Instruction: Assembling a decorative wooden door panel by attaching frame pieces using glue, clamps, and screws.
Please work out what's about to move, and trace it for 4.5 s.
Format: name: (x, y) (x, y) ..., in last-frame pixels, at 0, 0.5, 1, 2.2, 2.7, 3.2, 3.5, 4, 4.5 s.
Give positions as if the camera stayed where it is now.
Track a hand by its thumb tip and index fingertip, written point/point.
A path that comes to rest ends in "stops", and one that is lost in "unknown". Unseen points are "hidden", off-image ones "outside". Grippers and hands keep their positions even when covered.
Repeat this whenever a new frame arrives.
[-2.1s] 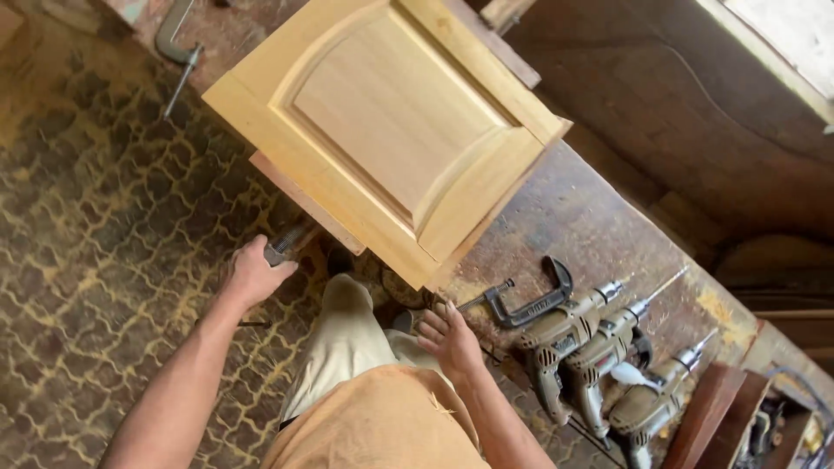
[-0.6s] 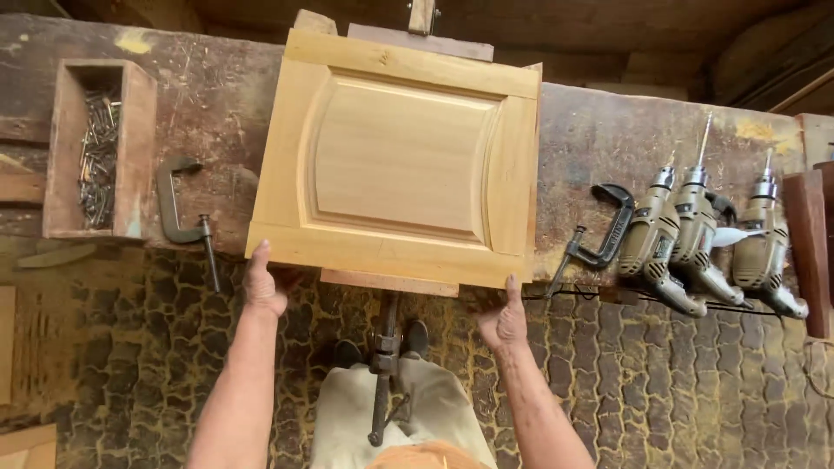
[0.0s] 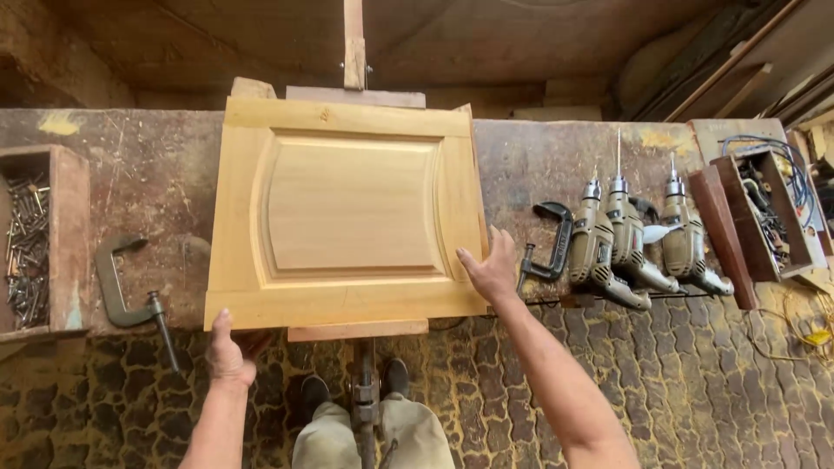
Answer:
wooden raised-panel door: (349, 208) (362, 206) (360, 190) (395, 139) stops
gray-green C-clamp: (115, 289) (115, 289) (115, 289) (115, 289) (231, 263) (254, 277) (276, 258) (270, 198) (268, 181)
left hand: (226, 311)/(237, 303) (232, 313)/(241, 304) (248, 303)/(236, 300) (197, 261)/(179, 284) (235, 286)/(235, 288) (251, 298)/(258, 301) (283, 267)/(283, 267) (290, 205)/(295, 201) (295, 186)/(300, 191)
right hand: (461, 250)/(497, 226) (449, 133)/(476, 99) (449, 130)/(453, 126) unknown

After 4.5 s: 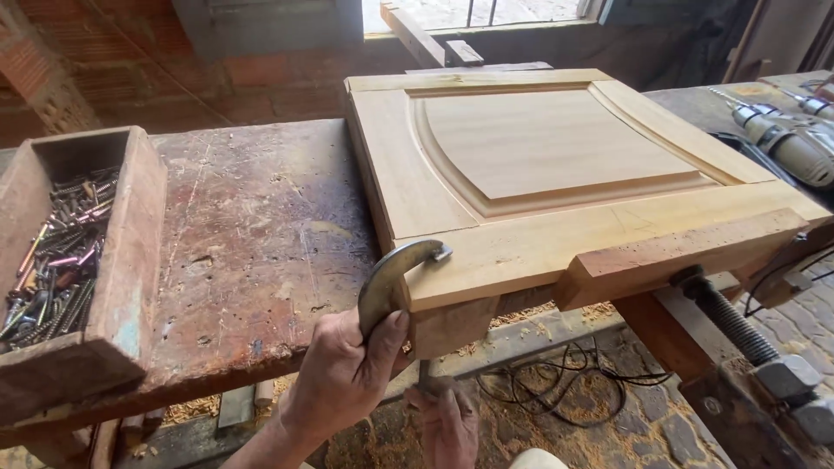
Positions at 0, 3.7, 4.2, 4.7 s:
gray-green C-clamp: (384, 287) (504, 237) stops
black C-clamp: (753, 156) (753, 156) (779, 183) outside
right hand: (449, 393)/(434, 373) (795, 175)/(817, 211) (775, 223)/(771, 233) outside

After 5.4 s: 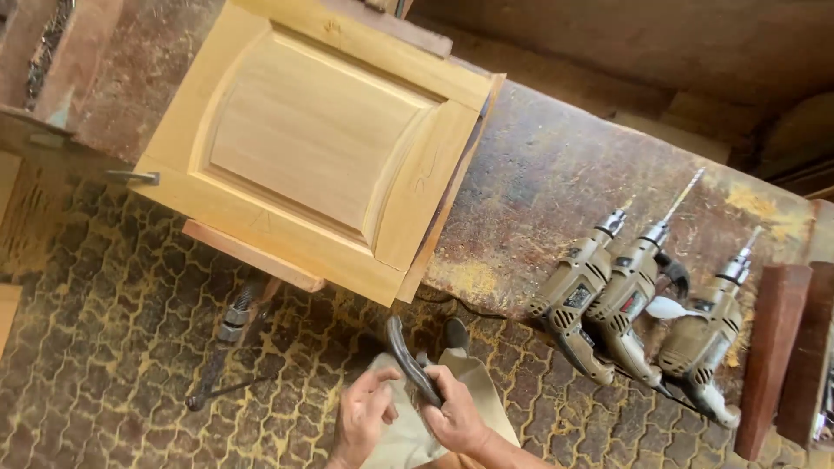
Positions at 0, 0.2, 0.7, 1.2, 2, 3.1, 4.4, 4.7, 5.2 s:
black C-clamp: (412, 362) (421, 344) (425, 315) (438, 295) (425, 300) (418, 295) (440, 328) (422, 323) (407, 348)
left hand: (392, 388)/(400, 376) (411, 380)/(408, 368) (406, 344)/(402, 344) (406, 296)/(405, 293) (420, 292)/(418, 286) (402, 338)/(405, 334) (418, 319)/(423, 319) (414, 344)/(420, 344) unknown
right hand: (425, 398)/(419, 376) (425, 365)/(423, 359) (421, 327)/(421, 324) (409, 296)/(416, 291) (406, 291)/(414, 291) (404, 293)/(416, 287) (406, 303)/(419, 300) (415, 316)/(421, 298) (503, 432)/(513, 414)

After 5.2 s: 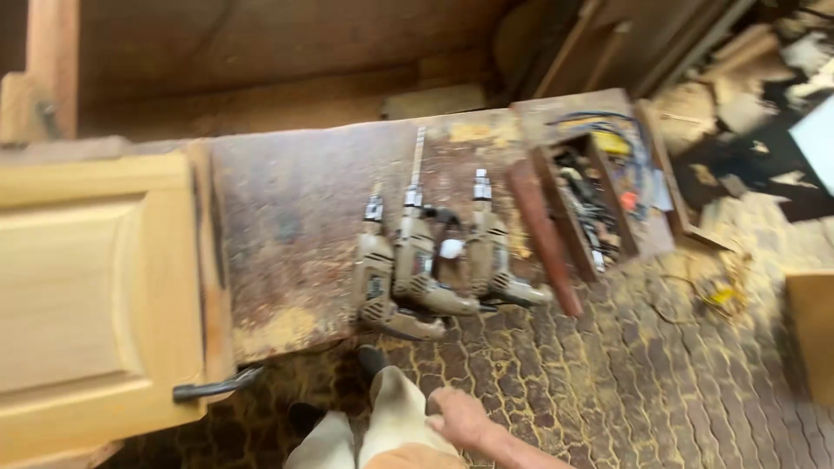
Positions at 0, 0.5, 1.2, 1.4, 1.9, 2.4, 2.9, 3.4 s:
small white glue bottle: (451, 249) (505, 286) (323, 447) (240, 460) (188, 407) (194, 406) (180, 408) (171, 414)
right hand: (427, 420)/(432, 397) (498, 296)/(516, 276) (364, 430)/(345, 430) (288, 460)/(276, 440) (288, 430)/(294, 395) (290, 420)/(287, 395) (290, 419)/(286, 394) (296, 423)/(290, 398)

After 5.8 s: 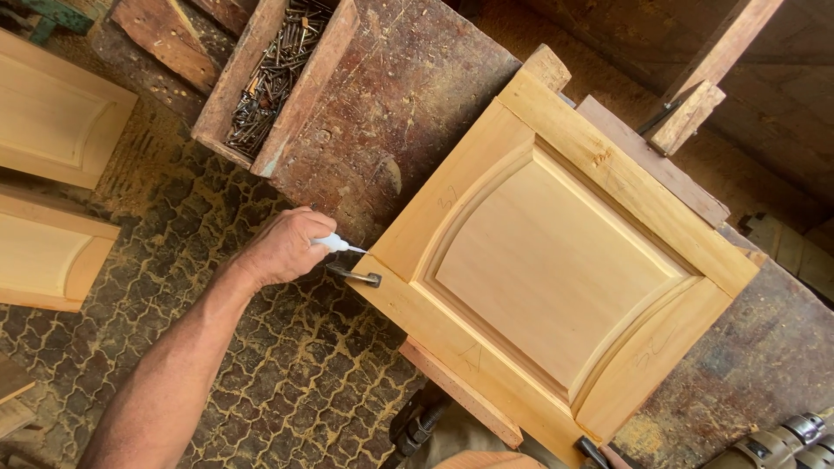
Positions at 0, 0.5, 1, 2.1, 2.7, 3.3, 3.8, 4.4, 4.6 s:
small white glue bottle: (334, 244) (336, 254) (423, 311) outside outside stops
tan electric drill with short bit: (762, 451) (762, 451) (762, 451) (762, 451) outside outside outside stops
left hand: (325, 244)/(315, 250) (315, 245)/(320, 230) (384, 327)/(397, 309) (660, 466)/(645, 457) outside outside outside stops

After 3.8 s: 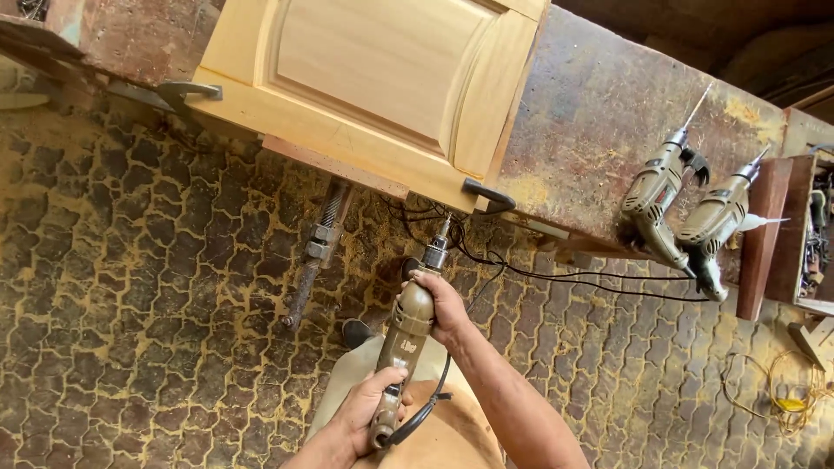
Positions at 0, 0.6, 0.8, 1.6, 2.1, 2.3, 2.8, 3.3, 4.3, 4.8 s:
tan electric drill with short bit: (408, 332) (409, 329) (406, 329) (407, 316) (406, 318) (404, 317) (403, 318) (408, 317) (406, 327) (409, 310)
right hand: (419, 274)/(412, 273) (420, 271)/(413, 270) (419, 269)/(411, 269) (424, 254)/(419, 248) (448, 222)/(446, 212) (447, 222)/(445, 211) (447, 223)/(446, 211) (430, 263)/(432, 253) (419, 273)/(417, 280) (401, 322)/(400, 311)

